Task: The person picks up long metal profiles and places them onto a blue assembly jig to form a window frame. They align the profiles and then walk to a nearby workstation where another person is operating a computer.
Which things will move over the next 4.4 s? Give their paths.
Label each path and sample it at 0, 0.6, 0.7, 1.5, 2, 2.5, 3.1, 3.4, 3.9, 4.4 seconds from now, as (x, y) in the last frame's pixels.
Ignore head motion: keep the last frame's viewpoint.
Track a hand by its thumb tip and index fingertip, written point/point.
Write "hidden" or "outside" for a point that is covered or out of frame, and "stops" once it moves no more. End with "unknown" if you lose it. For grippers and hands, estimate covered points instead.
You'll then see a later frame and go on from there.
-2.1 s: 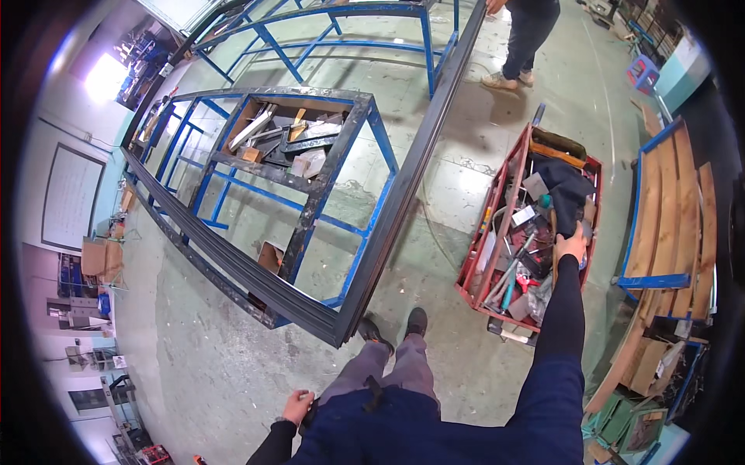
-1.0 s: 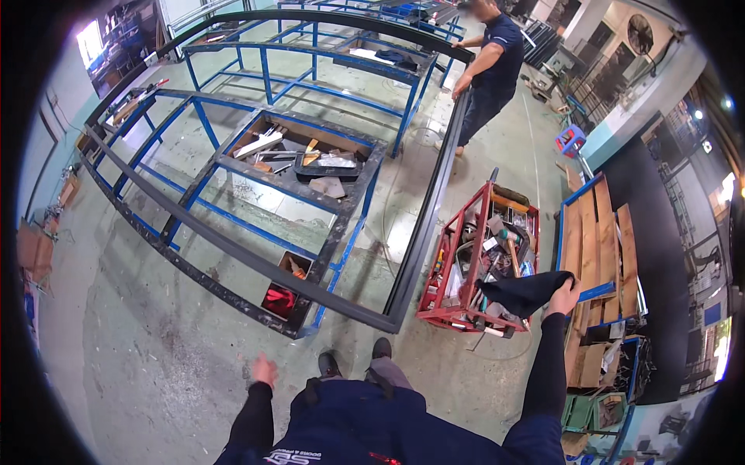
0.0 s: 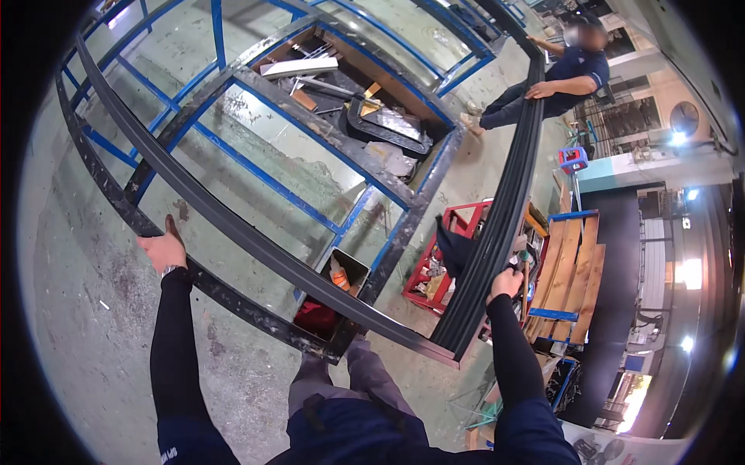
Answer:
dark cloth rag: (458, 253) (454, 268) (457, 273) (466, 285) (464, 285) (454, 276) (441, 265) (441, 266) (442, 265) (448, 279)
left hand: (169, 217)/(139, 239) (160, 243)/(140, 243) (163, 254)/(143, 244) (173, 253)/(150, 247) (182, 249)/(158, 244) (169, 251)/(141, 255) (165, 246)/(139, 247) (166, 245)/(139, 247) (167, 239)/(140, 242) (151, 253)/(135, 252)
right hand: (511, 268)/(510, 269) (517, 285)/(512, 281) (518, 287)/(512, 283) (522, 293)/(514, 291) (521, 294)/(511, 291) (508, 270)/(500, 272) (519, 278)/(514, 281) (517, 276)/(511, 278) (509, 272)/(502, 274) (510, 287)/(502, 287)

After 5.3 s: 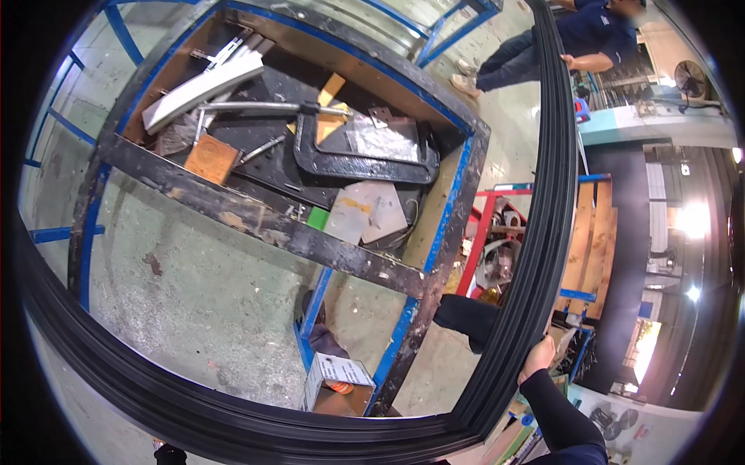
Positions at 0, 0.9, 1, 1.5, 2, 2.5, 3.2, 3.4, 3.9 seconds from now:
dark cloth rag: (468, 319) (480, 324) (477, 322) (468, 324) (494, 376) (466, 395) (471, 380) (469, 377) (454, 396)
left hand: (144, 396)/(130, 396) (152, 392)/(138, 396) (150, 390)/(135, 394) (117, 365)/(115, 372) (271, 438)/(267, 439) outside unknown
right hand: (547, 338)/(536, 334) (552, 340)/(541, 335) (552, 339)/(540, 335) (527, 325)/(522, 324) (508, 389)/(505, 384) (475, 409)/(474, 406) (478, 391)/(476, 388) stops

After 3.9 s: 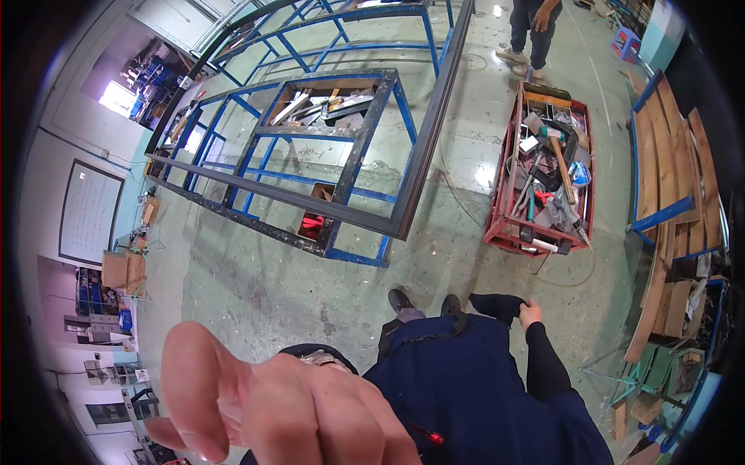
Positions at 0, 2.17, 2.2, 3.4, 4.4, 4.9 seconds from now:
dark cloth rag: (497, 307) (505, 296) (505, 296) (526, 318) (354, 305) (245, 252)
left hand: (158, 445)/(204, 444) (376, 357)/(370, 353) (374, 372)/(370, 367) (395, 389)/(382, 355) (287, 335)/(293, 336) (238, 290)/(241, 295)
right hand: (521, 303)/(523, 303) (524, 309)/(526, 308) (524, 310)/(526, 309) (531, 307)/(533, 306) (358, 292)/(366, 289) (248, 244)/(254, 242)

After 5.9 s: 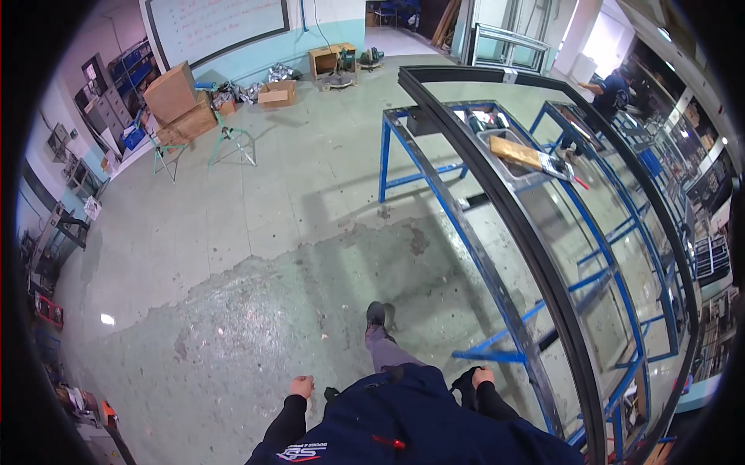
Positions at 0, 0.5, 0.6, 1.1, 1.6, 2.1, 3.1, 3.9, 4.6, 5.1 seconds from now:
dark cloth rag: (464, 385) (372, 183) (366, 163) (394, 202) (411, 185) (335, 203) (297, 241) (293, 332) outside outside
left hand: (312, 376)/(312, 381) (294, 257)/(294, 262) (291, 253)/(288, 258) (271, 170)/(270, 174) (332, 131)/(326, 137) (408, 64)/(410, 72) (395, 126)/(417, 126) (452, 351)/(460, 356) (471, 402)/(470, 389) outside
right hand: (477, 368)/(477, 367) (394, 193)/(396, 196) (398, 178)/(400, 180) (396, 196)/(399, 200) (415, 200)/(419, 207) (315, 198)/(315, 203) (280, 236)/(280, 240) (275, 335)/(274, 338) outside outside

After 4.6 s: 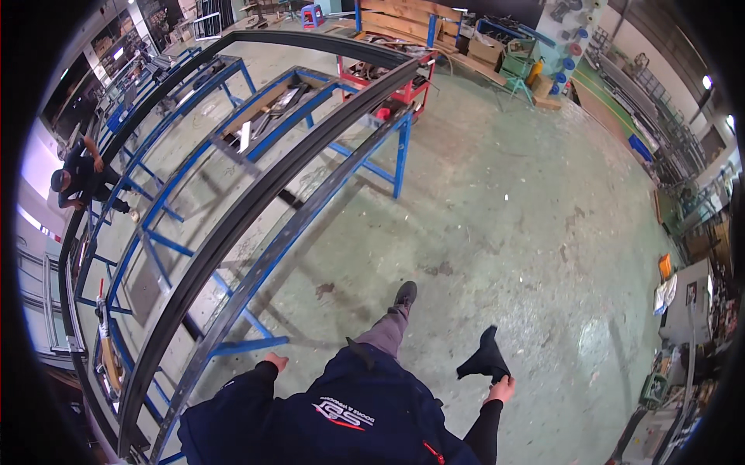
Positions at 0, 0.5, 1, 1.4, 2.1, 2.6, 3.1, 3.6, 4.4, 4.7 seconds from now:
dark cloth rag: (485, 359) (526, 299) (583, 224) (613, 177) (622, 155) (636, 138) (629, 124) (627, 96) (625, 84) (621, 77)
left hand: (289, 358)/(279, 363) (502, 175)/(493, 173) (491, 192)/(489, 196) (554, 121)/(549, 123) (570, 112)/(567, 113) (597, 85)/(596, 85) (590, 89)/(588, 90) (600, 68)/(598, 69) (587, 72)/(585, 72) (593, 58)/(591, 58)
right hand: (507, 376)/(504, 375) (548, 313)/(546, 316) (598, 218)/(597, 222) (610, 192)/(610, 194) (627, 152)/(626, 154) (630, 140)/(629, 142) (634, 123)/(634, 125) (632, 101)/(632, 103) (620, 87)/(620, 87) (609, 88)/(608, 88)

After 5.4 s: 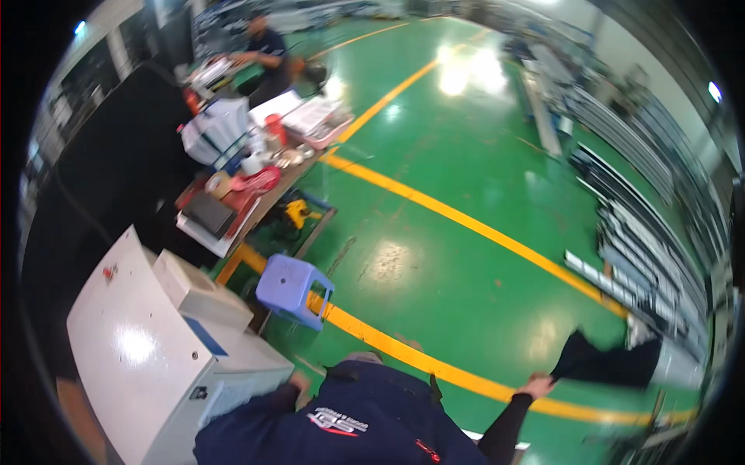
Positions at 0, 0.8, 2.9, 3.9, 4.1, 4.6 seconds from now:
dark cloth rag: (605, 362) (489, 107) (323, 57) (247, 66) (246, 69) (266, 65)
left hand: (313, 380)/(310, 377) (364, 210)/(359, 220) (290, 59)/(290, 62) (250, 64)/(250, 66) (254, 62)/(255, 64) (269, 60)/(272, 60)
right hand: (552, 375)/(555, 371) (512, 131)/(511, 134) (322, 53)/(322, 54) (235, 62)/(234, 63) (226, 73)/(225, 74) (226, 77)/(224, 79)

